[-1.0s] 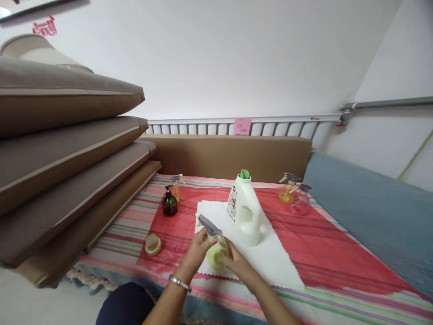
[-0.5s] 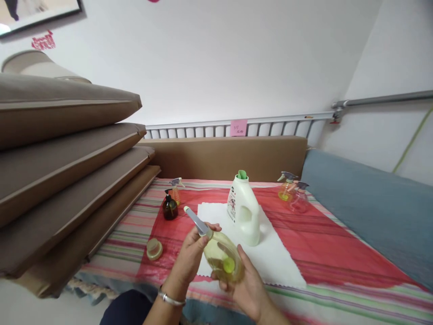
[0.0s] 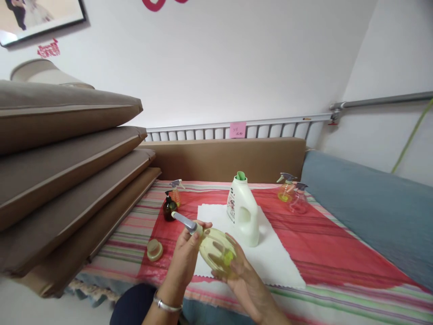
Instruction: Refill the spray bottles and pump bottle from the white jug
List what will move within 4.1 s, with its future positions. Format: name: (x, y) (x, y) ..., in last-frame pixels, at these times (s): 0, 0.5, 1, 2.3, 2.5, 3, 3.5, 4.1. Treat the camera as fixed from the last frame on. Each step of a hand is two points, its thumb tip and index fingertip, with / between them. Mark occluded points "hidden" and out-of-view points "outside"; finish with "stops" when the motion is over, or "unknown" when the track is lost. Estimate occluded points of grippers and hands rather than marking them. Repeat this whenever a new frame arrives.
yellow-green translucent spray bottle: (218, 250) (225, 260) (223, 257) (237, 261) (228, 253) (220, 257) (222, 245) (223, 245)
grey trigger spray head with tube: (186, 223) (193, 225) (193, 224) (159, 213) (196, 233) (200, 237) (190, 234) (206, 231)
left hand: (200, 231)/(203, 226) (209, 233)/(209, 227) (210, 235)/(207, 232) (173, 215)/(173, 218) (203, 234)/(205, 233) (211, 239)/(215, 237) (193, 237)/(194, 236) (211, 236)/(212, 225)
right hand: (234, 255)/(228, 234) (244, 250)/(222, 245) (242, 256)/(226, 242) (250, 261)/(239, 255) (241, 256)/(231, 248) (218, 259)/(224, 235) (220, 251)/(225, 231) (221, 252)/(228, 233)

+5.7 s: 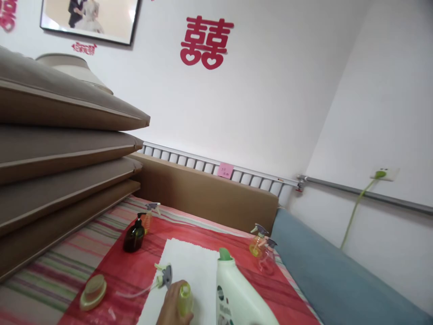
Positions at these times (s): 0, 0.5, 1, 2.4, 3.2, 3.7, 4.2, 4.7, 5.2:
yellow-green translucent spray bottle: (184, 302) (186, 308) (188, 310) (192, 314) stops
left hand: (184, 316)/(186, 286) (186, 322)/(187, 291) outside/(189, 293) outside/(193, 298) outside/(193, 296) stops

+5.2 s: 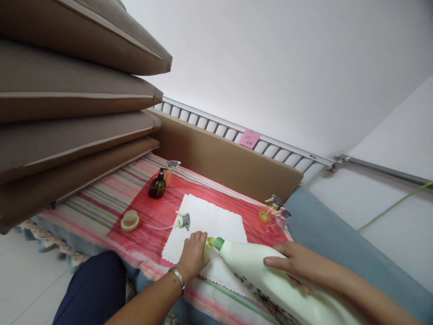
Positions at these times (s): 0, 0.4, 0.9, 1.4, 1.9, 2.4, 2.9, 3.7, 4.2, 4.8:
yellow-green translucent spray bottle: (208, 249) (207, 249) (207, 250) (208, 249) (207, 249) (207, 250) (207, 249) (201, 245) (199, 245) (187, 239)
white detergent jug with green spout: (271, 277) (271, 278) (271, 278) (271, 277) (271, 277) (271, 276) (271, 276) (250, 251) (234, 223) (230, 220)
left hand: (207, 258)/(208, 236) (206, 258)/(208, 236) (206, 258)/(208, 237) (207, 258)/(208, 236) (206, 258)/(208, 236) (207, 258)/(208, 236) (206, 258)/(208, 236) (203, 261)/(203, 232) (202, 261)/(199, 231) (188, 251)/(184, 225)
right hand: (267, 259)/(277, 268) (266, 257)/(275, 267) (266, 257)/(275, 266) (265, 257)/(275, 265) (263, 256)/(275, 265) (264, 256)/(275, 264) (263, 256)/(273, 266) (261, 240)/(263, 245) (236, 225)/(238, 230) (244, 235)/(247, 233)

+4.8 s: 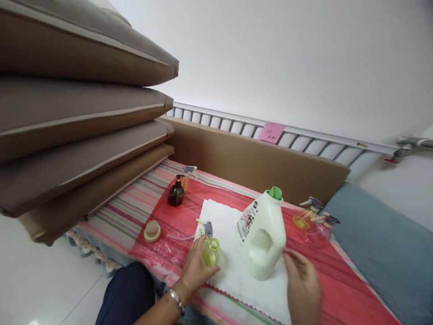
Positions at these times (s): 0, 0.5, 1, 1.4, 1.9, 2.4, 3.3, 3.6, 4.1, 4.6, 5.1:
yellow-green translucent spray bottle: (211, 253) (210, 258) (209, 257) (208, 257) (211, 257) (211, 257) (211, 255) (211, 255) (210, 256) (211, 256) (213, 265)
grey trigger spray head with tube: (206, 228) (206, 230) (208, 223) (263, 221) (251, 226) (223, 230) (227, 227) (223, 237) (214, 232) stops
left hand: (214, 267)/(207, 237) (211, 278)/(205, 242) (211, 275)/(206, 242) (212, 271)/(205, 240) (213, 272)/(207, 241) (213, 273)/(207, 241) (214, 273)/(207, 240) (214, 273)/(207, 240) (215, 273)/(207, 241) (215, 273)/(206, 241) (217, 248)/(215, 239)
right hand: (281, 253)/(283, 248) (207, 224)/(209, 226) (208, 216)/(210, 219) (257, 216)/(258, 213) (244, 224)/(246, 221) (219, 230)/(223, 234) (223, 227)/(226, 231) (220, 238)/(223, 241) (213, 234)/(215, 238) stops

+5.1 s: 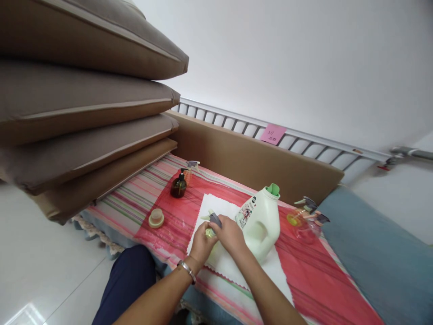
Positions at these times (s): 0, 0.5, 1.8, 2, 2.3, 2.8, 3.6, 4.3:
left hand: (218, 235)/(215, 227) (220, 239)/(217, 226) (221, 238)/(217, 227) (219, 238)/(216, 229) (220, 236)/(216, 226) (220, 237)/(216, 228) (220, 238)/(217, 228) (215, 247)/(216, 229)

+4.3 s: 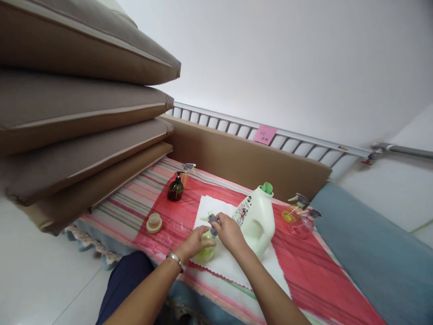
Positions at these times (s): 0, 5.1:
yellow-green translucent spray bottle: (204, 250) (319, 236)
grey trigger spray head with tube: (212, 222) (328, 225)
left hand: (214, 248)/(214, 230) (198, 193)/(198, 181)

